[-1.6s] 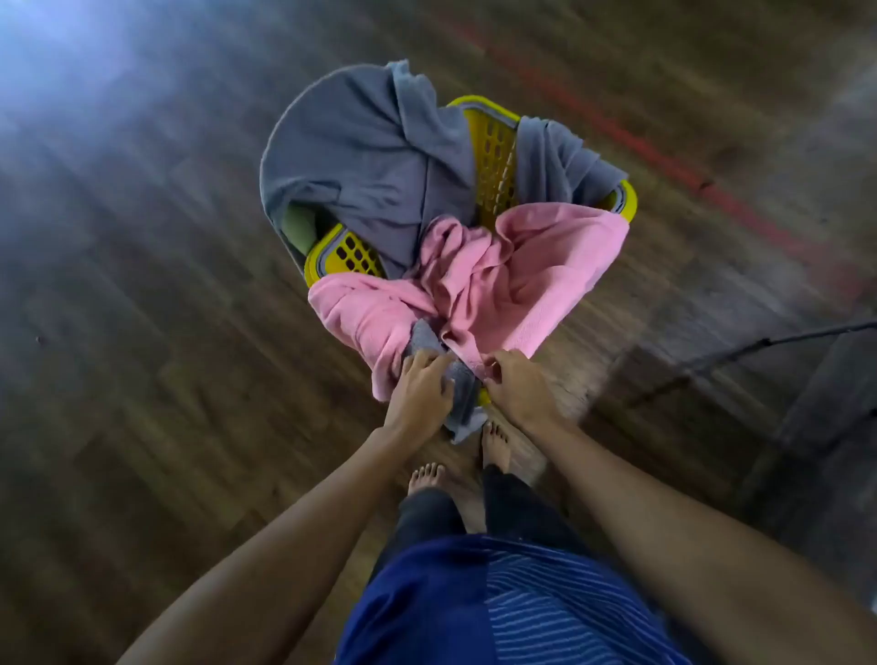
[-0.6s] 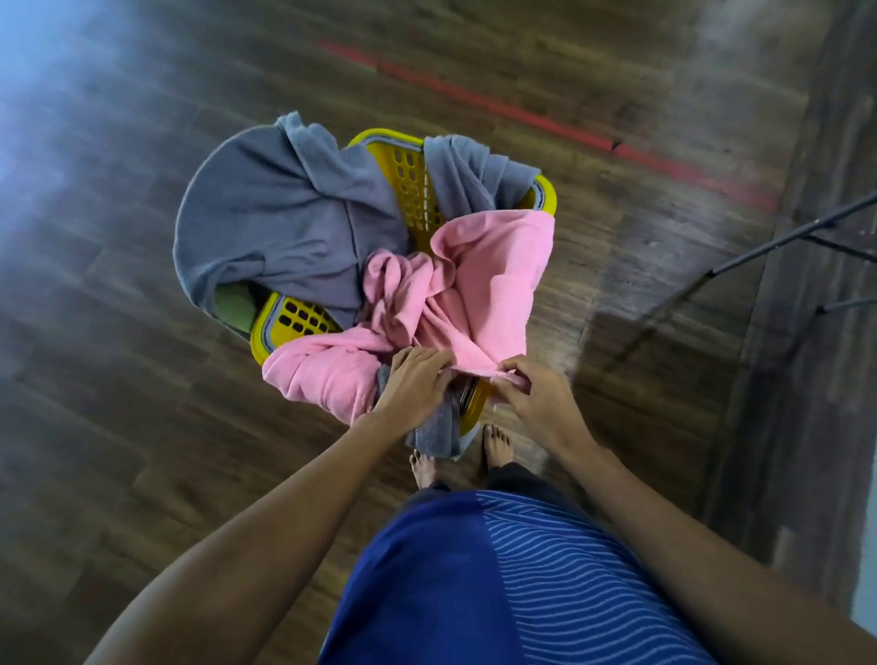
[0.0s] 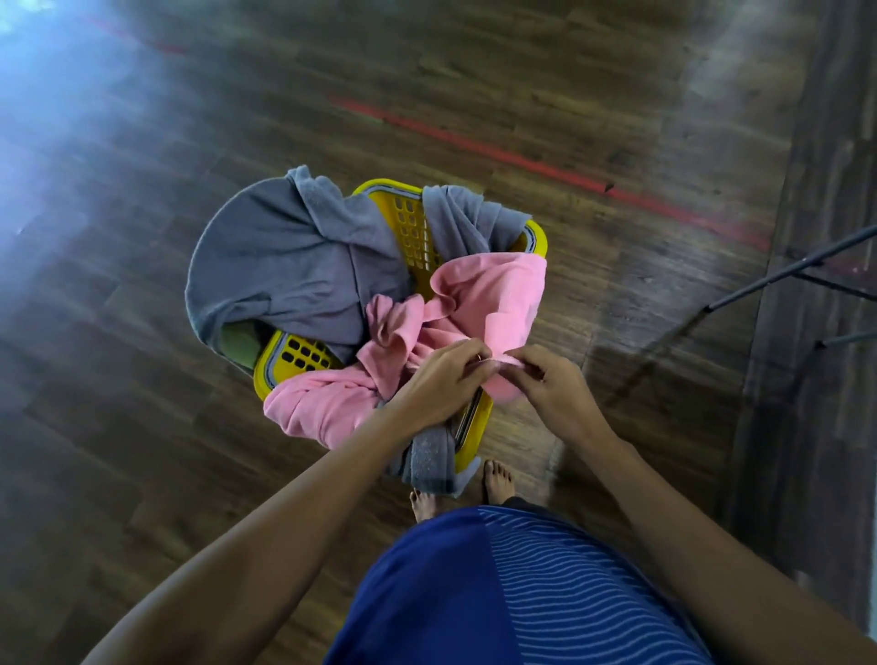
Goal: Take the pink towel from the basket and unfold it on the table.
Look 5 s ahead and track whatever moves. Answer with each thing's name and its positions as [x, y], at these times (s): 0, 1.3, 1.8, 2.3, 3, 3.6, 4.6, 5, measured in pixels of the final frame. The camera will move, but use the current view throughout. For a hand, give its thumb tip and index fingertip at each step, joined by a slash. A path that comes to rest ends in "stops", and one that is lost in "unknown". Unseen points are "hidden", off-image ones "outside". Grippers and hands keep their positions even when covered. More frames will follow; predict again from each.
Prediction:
pink towel: [466, 313] [513, 324] [494, 331] [524, 332] [502, 337] [520, 315] [503, 298] [519, 287]
left hand: [496, 361]/[487, 364] [482, 295]/[476, 307] [520, 282]/[517, 295] [477, 297]/[467, 311] [515, 273]/[517, 283] [512, 223]/[507, 240] [579, 177]/[561, 185] [542, 201]/[546, 211]
right hand: [501, 368]/[496, 364] [587, 280]/[584, 294] [536, 286]/[537, 301] [639, 279]/[634, 298] [541, 269]/[541, 285] [601, 259]/[605, 269] [568, 166]/[573, 158] [630, 155]/[623, 155]

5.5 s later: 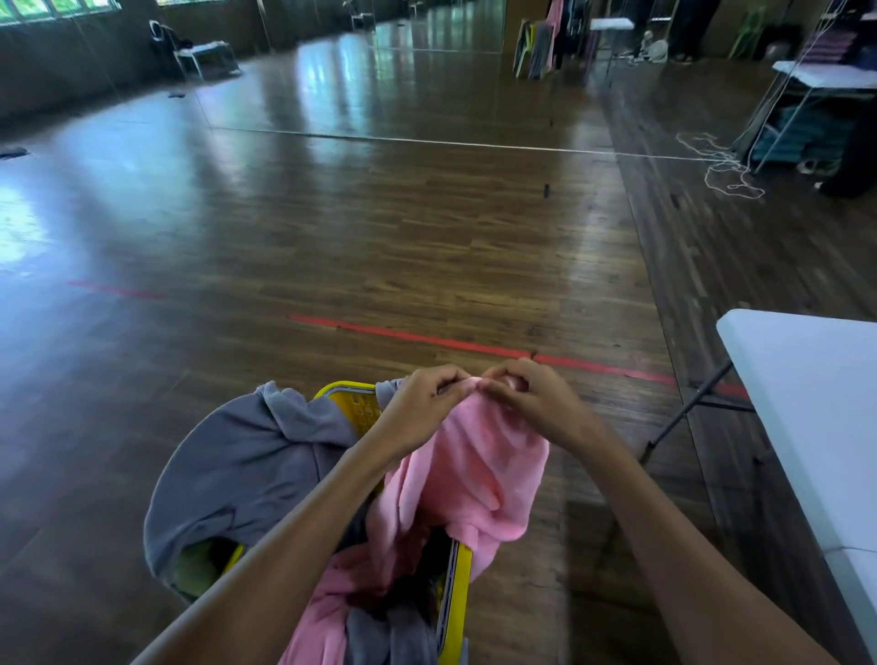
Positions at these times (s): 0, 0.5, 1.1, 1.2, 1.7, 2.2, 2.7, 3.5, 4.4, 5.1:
pink towel: [463, 473] [480, 459] [470, 458] [477, 460] [462, 468] [479, 465] [474, 474] [500, 424] [722, 220] [767, 179]
left hand: [475, 382]/[475, 397] [443, 409]/[432, 431] [453, 400]/[454, 414] [433, 405]/[436, 419] [461, 382]/[465, 402] [430, 389]/[434, 402] [471, 379]/[469, 396] [464, 312]/[452, 326] [715, 80]/[734, 82] [761, 81]/[768, 85]
right hand: [480, 383]/[480, 389] [546, 355]/[530, 362] [501, 372]/[506, 381] [524, 362]/[525, 370] [465, 391]/[468, 391] [523, 380]/[524, 379] [471, 388]/[468, 385] [562, 307]/[560, 315] [798, 101]/[794, 116] outside

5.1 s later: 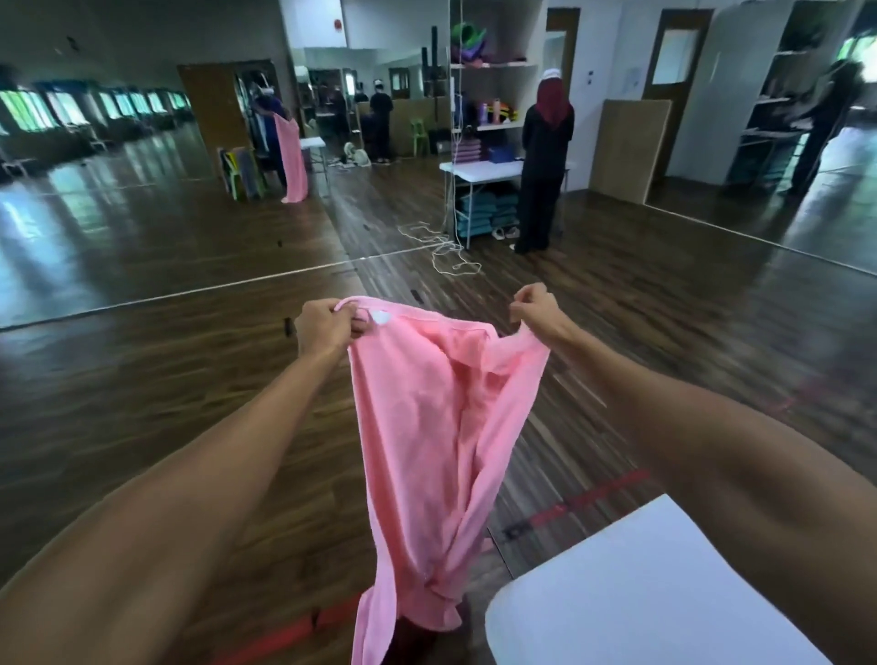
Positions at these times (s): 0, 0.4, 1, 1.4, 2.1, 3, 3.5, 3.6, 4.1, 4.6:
pink towel: [432, 452] [459, 489] [558, 515] [591, 585] [583, 585] [583, 570] [652, 657] outside outside outside
left hand: [353, 312]/[364, 318] [381, 360]/[379, 360] [488, 556]/[490, 564] outside outside/[595, 630] outside outside outside unknown
right hand: [512, 316]/[517, 304] [608, 348]/[593, 341] [812, 498]/[791, 482] outside/[870, 644] [757, 590]/[736, 553] [805, 663]/[823, 630] outside outside unknown

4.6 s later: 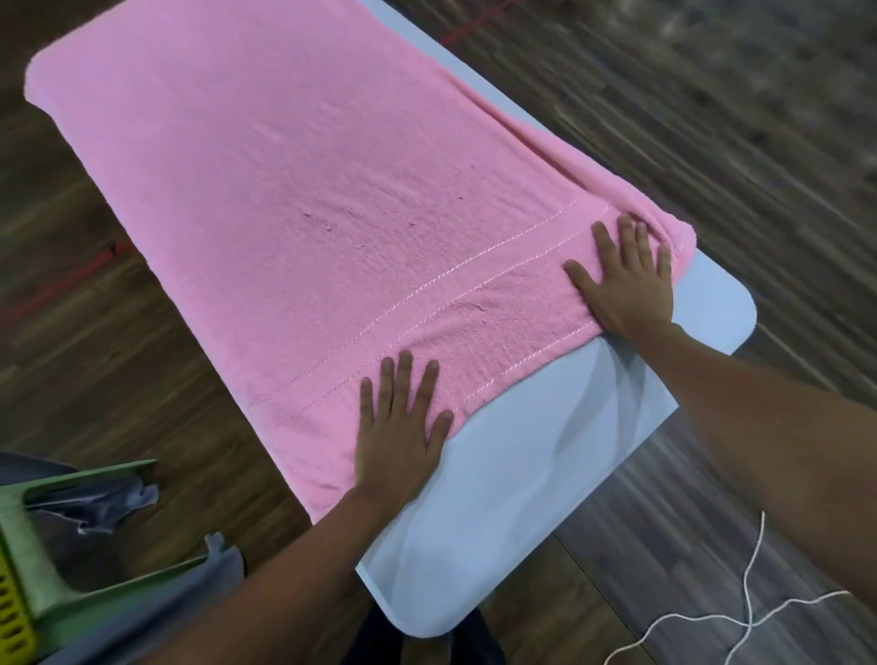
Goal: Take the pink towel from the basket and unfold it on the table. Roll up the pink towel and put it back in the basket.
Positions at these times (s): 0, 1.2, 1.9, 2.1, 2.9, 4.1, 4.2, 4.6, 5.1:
pink towel: [322, 206] [380, 229] [380, 229] [380, 229] [380, 229] [309, 223] [311, 230] [320, 269] [318, 277]
left hand: [442, 410]/[423, 362] [782, 411]/[773, 416] outside outside [613, 17]/[603, 23] [654, 172]/[644, 167] [639, 151]/[629, 157] [483, 28]/[474, 32] [446, 21]/[434, 12]
right hand: [573, 261]/[601, 226] outside outside outside outside [570, 99]/[566, 117] [562, 92]/[557, 113] [429, 5]/[419, 19] outside

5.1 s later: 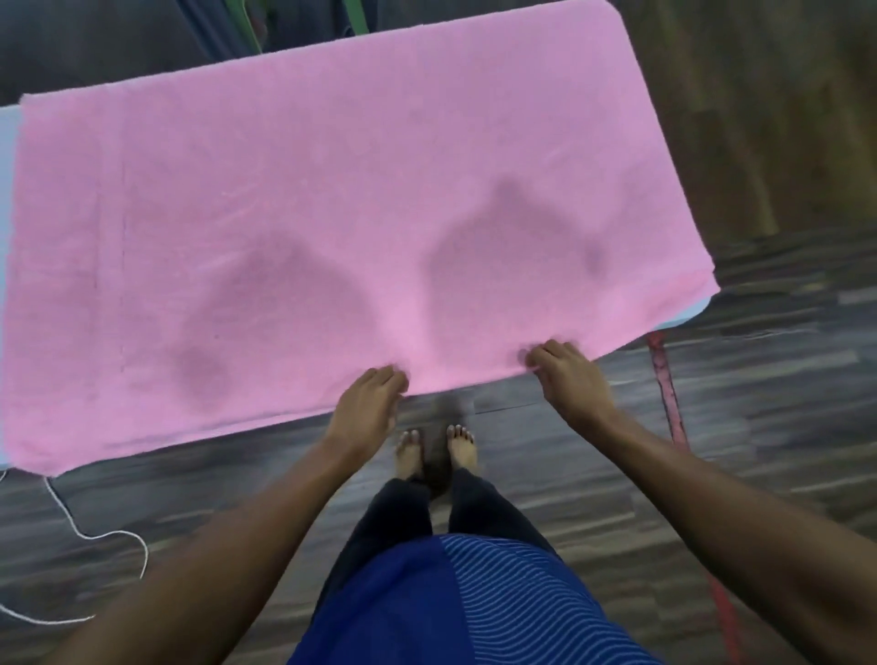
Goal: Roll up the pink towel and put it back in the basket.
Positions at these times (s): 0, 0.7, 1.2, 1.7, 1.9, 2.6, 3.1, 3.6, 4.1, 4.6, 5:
pink towel: [363, 226] [364, 233] [385, 226] [311, 216] [311, 216] [311, 216] [311, 216] [311, 216] [311, 216] [311, 216] [427, 271]
left hand: [388, 408]/[397, 397] [620, 291]/[624, 282] [652, 293]/[652, 267] [638, 276]/[637, 255] [583, 277]/[574, 263] [144, 612]/[140, 595] outside outside outside outside outside/[3, 165]
right hand: [543, 373]/[529, 368] [719, 289]/[714, 280] [730, 322]/[714, 314] [709, 290]/[694, 288] [639, 279]/[623, 282] [193, 520]/[183, 535] outside outside outside outside outside/[20, 364]

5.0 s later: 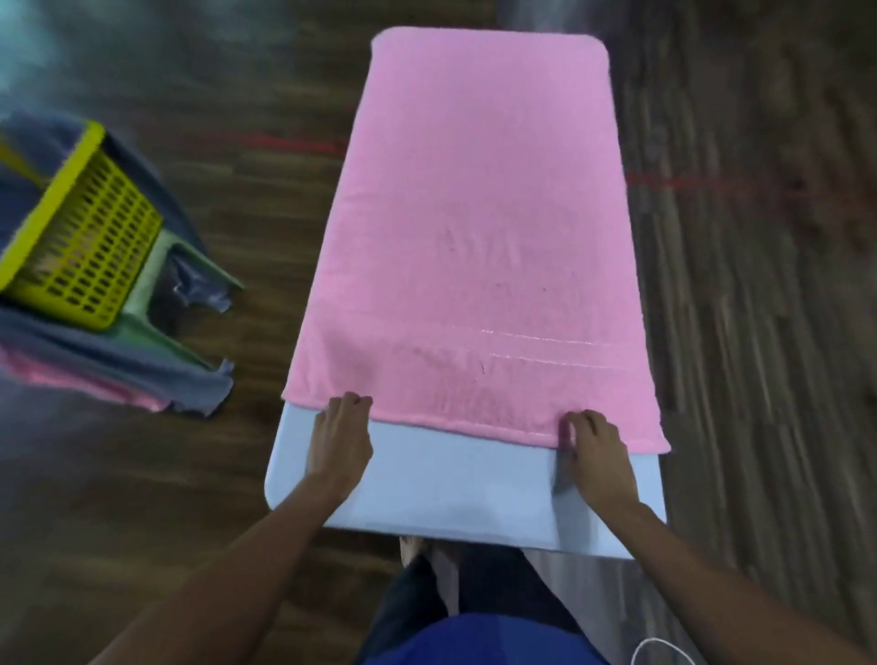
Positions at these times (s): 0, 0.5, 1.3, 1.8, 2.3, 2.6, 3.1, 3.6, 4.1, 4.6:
pink towel: [482, 233] [485, 232] [480, 254] [473, 266] [476, 262] [473, 262] [475, 269] [473, 267] stops
left hand: [351, 435]/[364, 409] [306, 426]/[329, 402] [316, 415]/[324, 417] [328, 430]/[336, 406] [326, 404]/[325, 411] [308, 390]/[314, 381] [331, 402]/[336, 392] [326, 381]/[327, 376] [338, 385]/[336, 390] [334, 401]/[344, 374]
right hand: [579, 456]/[568, 431] [612, 461]/[599, 435] [617, 435]/[607, 430] [611, 450]/[605, 435] [608, 430]/[603, 436] [600, 416]/[603, 411] [605, 430]/[598, 421] [605, 402]/[606, 397] [594, 404]/[590, 405] [589, 423]/[583, 397]

